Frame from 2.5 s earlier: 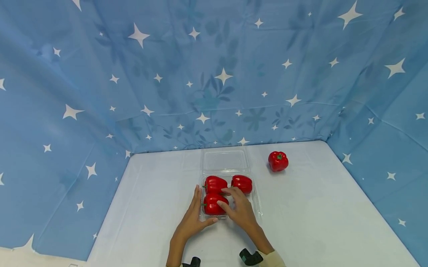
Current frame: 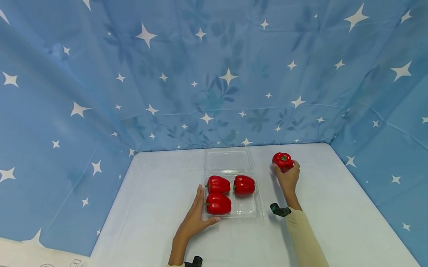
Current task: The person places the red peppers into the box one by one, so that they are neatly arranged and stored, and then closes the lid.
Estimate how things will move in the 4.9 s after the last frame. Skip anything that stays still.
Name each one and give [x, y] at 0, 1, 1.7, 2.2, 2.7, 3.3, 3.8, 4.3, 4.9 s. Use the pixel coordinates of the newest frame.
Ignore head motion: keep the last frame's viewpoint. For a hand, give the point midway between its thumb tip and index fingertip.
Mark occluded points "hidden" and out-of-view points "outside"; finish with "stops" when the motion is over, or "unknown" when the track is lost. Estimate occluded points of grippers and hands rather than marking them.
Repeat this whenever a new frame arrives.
red bell pepper: [282, 162] [283, 163] [273, 166] [259, 177] [252, 189] [248, 200] [246, 200] stops
right hand: [289, 164] [289, 162] [279, 165] [266, 179] [258, 189] [250, 200] [247, 201] stops

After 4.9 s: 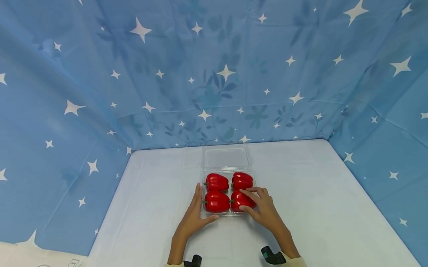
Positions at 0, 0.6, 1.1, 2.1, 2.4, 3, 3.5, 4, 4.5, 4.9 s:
clear plastic hinged box lid: [226, 157] [226, 157] [226, 157] [226, 157] [226, 157] [226, 157] [226, 157] [226, 157] [225, 149] [226, 146]
right hand: [244, 200] [245, 200] [248, 197] [256, 184] [260, 176] [264, 163] [259, 161] [255, 162] [256, 159] [257, 156]

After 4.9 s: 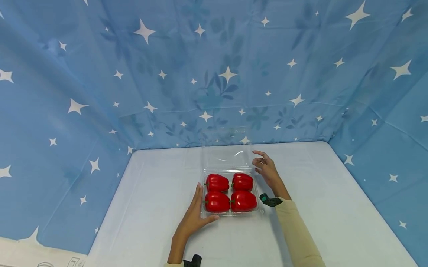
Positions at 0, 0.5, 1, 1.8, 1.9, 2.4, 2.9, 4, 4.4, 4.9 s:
clear plastic hinged box lid: [227, 147] [228, 148] [229, 156] [231, 180] [231, 183] [231, 190] stops
right hand: [257, 157] [261, 154] [267, 155] [268, 186] [268, 189] [267, 198] [268, 201] [265, 215] [264, 200] [263, 201]

